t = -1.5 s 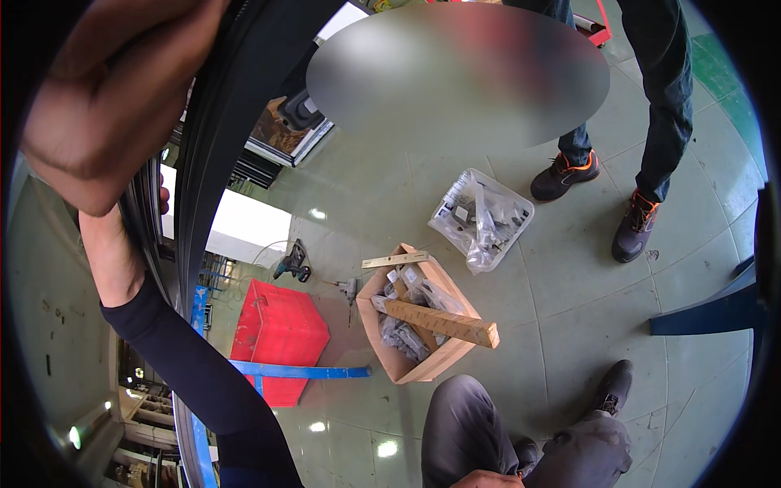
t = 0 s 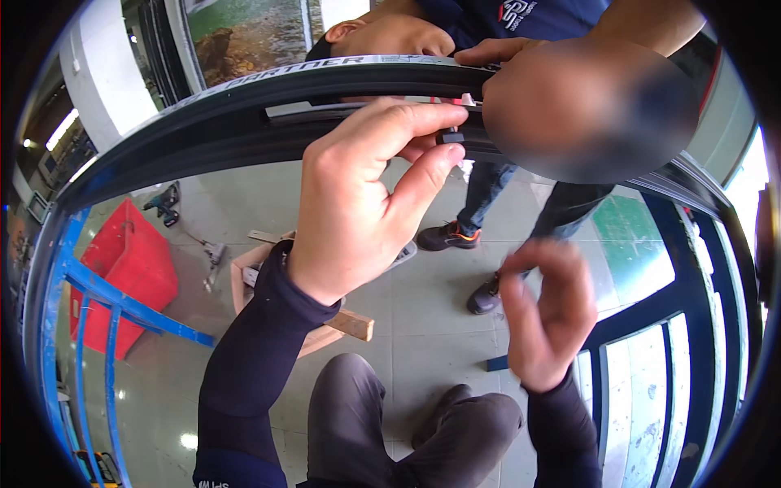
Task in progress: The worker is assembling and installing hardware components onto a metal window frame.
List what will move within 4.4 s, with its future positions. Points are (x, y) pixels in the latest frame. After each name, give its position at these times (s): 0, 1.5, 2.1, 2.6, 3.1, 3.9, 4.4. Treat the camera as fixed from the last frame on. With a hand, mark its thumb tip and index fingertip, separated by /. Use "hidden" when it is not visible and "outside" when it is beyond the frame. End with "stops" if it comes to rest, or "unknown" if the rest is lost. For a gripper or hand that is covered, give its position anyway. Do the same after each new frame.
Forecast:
small black hardware piece with metal pin: (450, 137) (408, 123) (415, 129) (414, 129) (408, 135) (412, 131) (411, 124)
left hand: (412, 153)/(420, 117) (391, 136)/(392, 127) (387, 140)/(397, 125) (379, 160)/(404, 119) (386, 169)/(401, 119) (394, 177)/(403, 121) (394, 173)/(402, 119)
right hand: (463, 279)/(476, 259) (423, 136)/(399, 129) (416, 145)/(417, 127) (406, 162)/(413, 127) (397, 171)/(409, 132) (405, 177)/(412, 133) (406, 174)/(412, 129)

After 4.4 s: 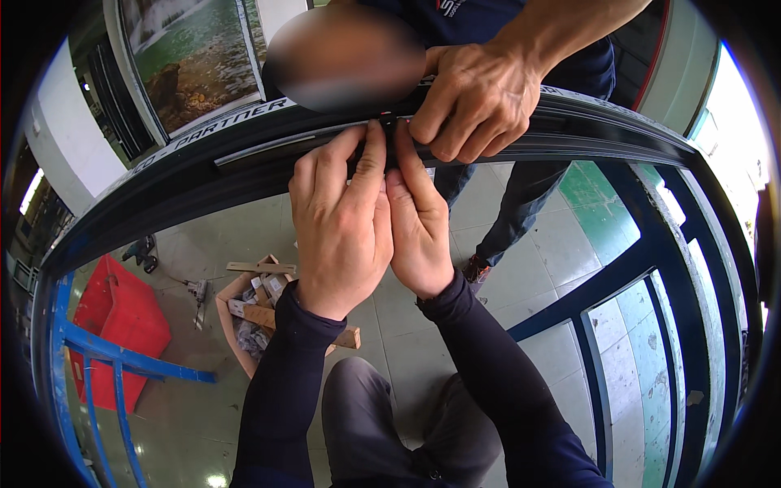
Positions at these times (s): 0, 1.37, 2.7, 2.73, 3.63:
small black hardware piece with metal pin: (389, 128) (389, 129) (389, 128) (389, 128) (373, 140)

